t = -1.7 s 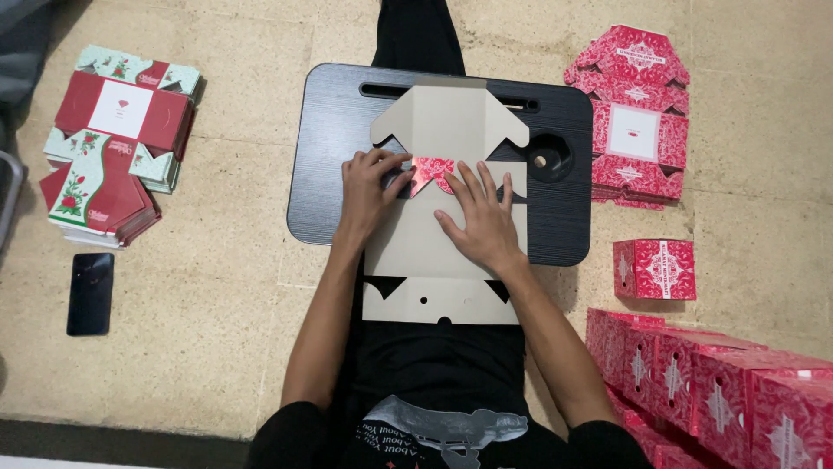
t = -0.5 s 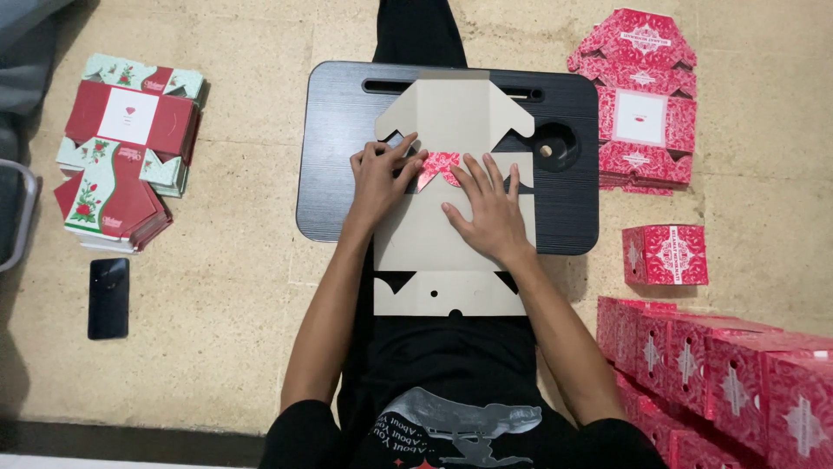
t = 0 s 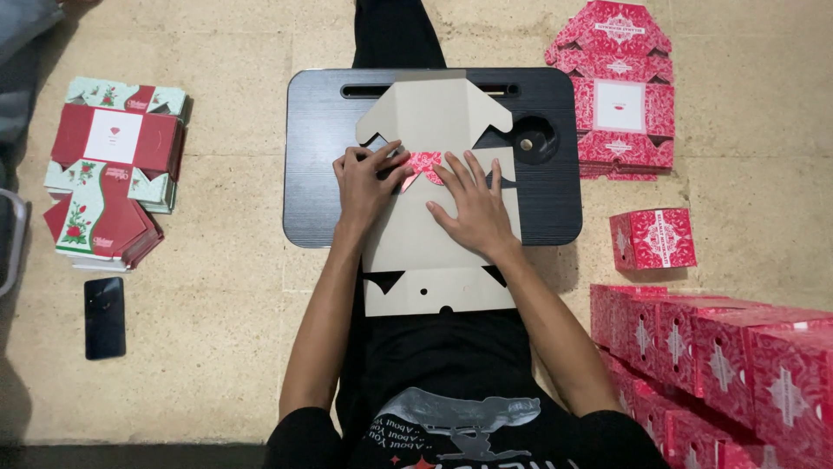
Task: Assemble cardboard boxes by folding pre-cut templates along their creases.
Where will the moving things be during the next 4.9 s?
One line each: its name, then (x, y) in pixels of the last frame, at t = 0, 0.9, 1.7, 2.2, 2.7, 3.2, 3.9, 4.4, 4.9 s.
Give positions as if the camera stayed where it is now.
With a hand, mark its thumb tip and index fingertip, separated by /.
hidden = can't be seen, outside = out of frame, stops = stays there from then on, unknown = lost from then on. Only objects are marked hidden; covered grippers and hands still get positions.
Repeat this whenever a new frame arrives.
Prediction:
left hand: (411, 168)/(400, 144) (416, 191)/(407, 149) (412, 171)/(400, 142) (414, 187)/(403, 140) (409, 160)/(400, 137) (417, 176)/(402, 140) (417, 188)/(401, 141) (415, 169)/(395, 130) (420, 200)/(401, 136)

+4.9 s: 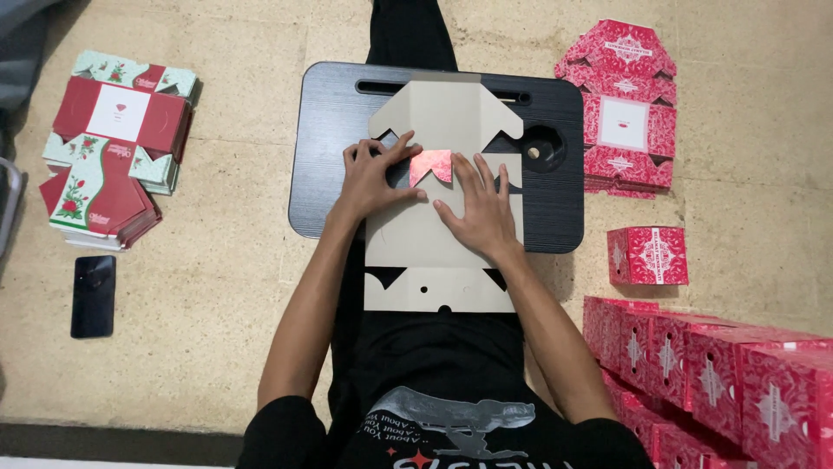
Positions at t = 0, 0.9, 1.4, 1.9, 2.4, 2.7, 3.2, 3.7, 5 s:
flat cardboard box template, brown inside and pink outside: (444, 195) (445, 193) (447, 183) (444, 180) (445, 178) (445, 172) (443, 173) (443, 171) (450, 166)
left hand: (427, 198)/(412, 134) (401, 158)/(396, 134) (479, 256)/(479, 210) (466, 249)/(484, 217) (482, 242)/(476, 216) (481, 237)/(477, 210) (467, 215)/(468, 188) (461, 212)/(463, 196) (472, 213)/(471, 178)
right hand: (434, 203)/(449, 159) (433, 199)/(449, 165) (480, 180)/(465, 150) (508, 235)/(527, 205) (507, 241)/(524, 214) (508, 238)/(523, 212) (477, 241)/(491, 206) (458, 244)/(456, 225) (480, 170)/(514, 130)

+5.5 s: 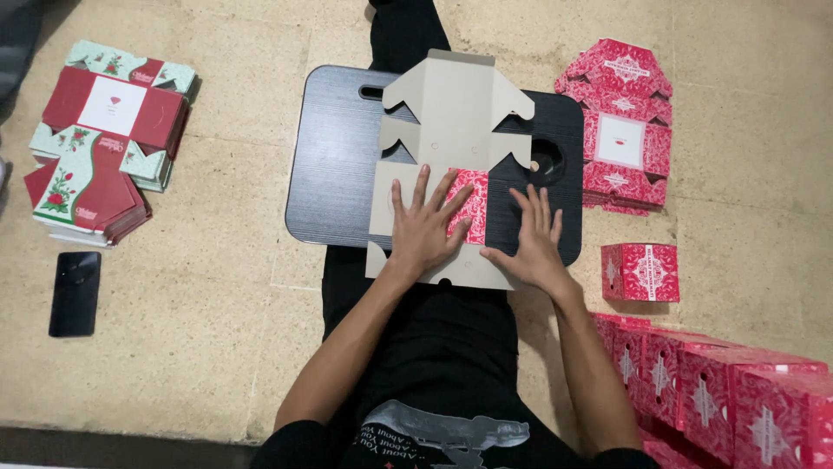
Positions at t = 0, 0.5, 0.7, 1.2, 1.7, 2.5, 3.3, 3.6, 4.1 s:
right hand: (478, 253)/(511, 190) (489, 171)/(522, 128) (484, 198)/(517, 146) (480, 242)/(512, 186) (486, 181)/(521, 146) (473, 212)/(511, 163) (474, 233)/(474, 191) (472, 241)/(480, 184) (471, 228)/(484, 175)

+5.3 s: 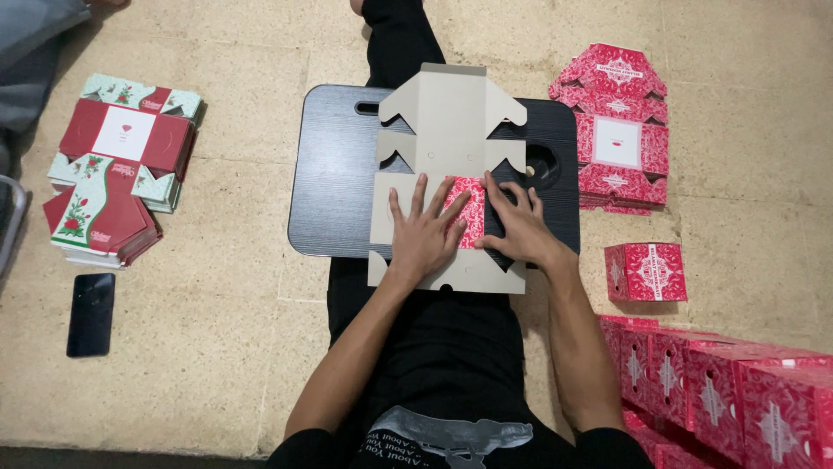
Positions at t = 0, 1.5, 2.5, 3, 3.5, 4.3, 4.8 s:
left hand: (466, 220)/(470, 190) (428, 200)/(428, 185) (393, 237)/(360, 193) (394, 241)/(358, 194) (417, 251)/(396, 195) (425, 254)/(455, 230) (428, 259)/(453, 226)
right hand: (477, 246)/(488, 171) (446, 238)/(456, 214) (457, 231)/(475, 196) (456, 232)/(476, 196) (457, 231)/(476, 197) (455, 233)/(476, 196) (450, 236)/(475, 196)

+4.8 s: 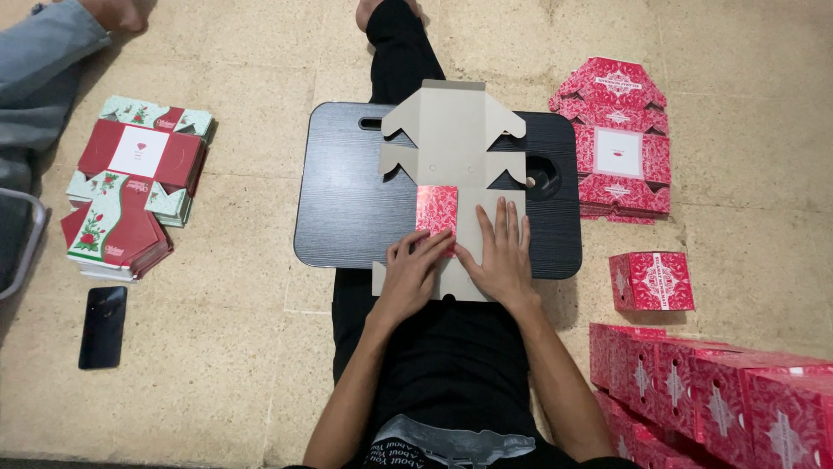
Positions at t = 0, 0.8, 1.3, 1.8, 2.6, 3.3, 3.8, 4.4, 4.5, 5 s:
left hand: (432, 270)/(455, 238) (446, 267)/(458, 242) (444, 255)/(451, 230) (436, 252)/(437, 224) (427, 220)/(421, 189) (435, 225)/(428, 190) (430, 223)/(435, 198) (432, 233)/(435, 197) (434, 236)/(435, 197) (436, 256)/(434, 197)
right hand: (453, 248)/(478, 208) (453, 251)/(448, 223) stops

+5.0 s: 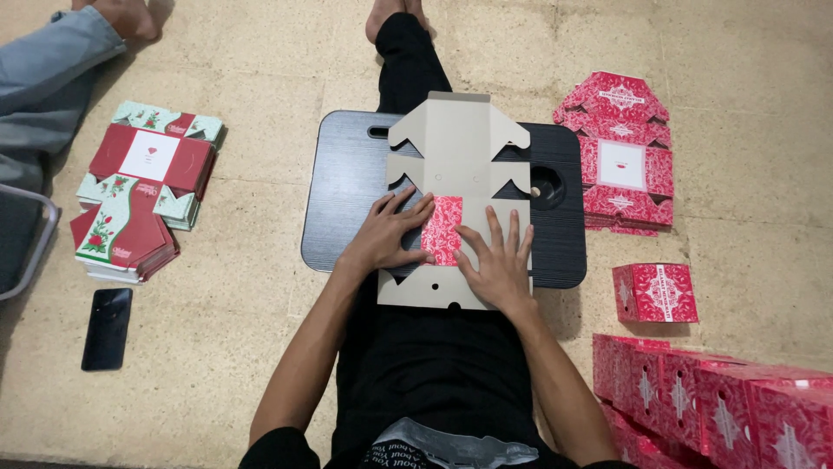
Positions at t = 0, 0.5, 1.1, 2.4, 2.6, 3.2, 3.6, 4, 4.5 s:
left hand: (437, 263)/(436, 205) (435, 273)/(436, 204) (437, 236)/(433, 205) (436, 255)/(434, 210) (437, 261)/(435, 210) (434, 236)/(433, 212) (437, 262)/(435, 208) (438, 279)/(436, 211) (439, 250)/(433, 211)

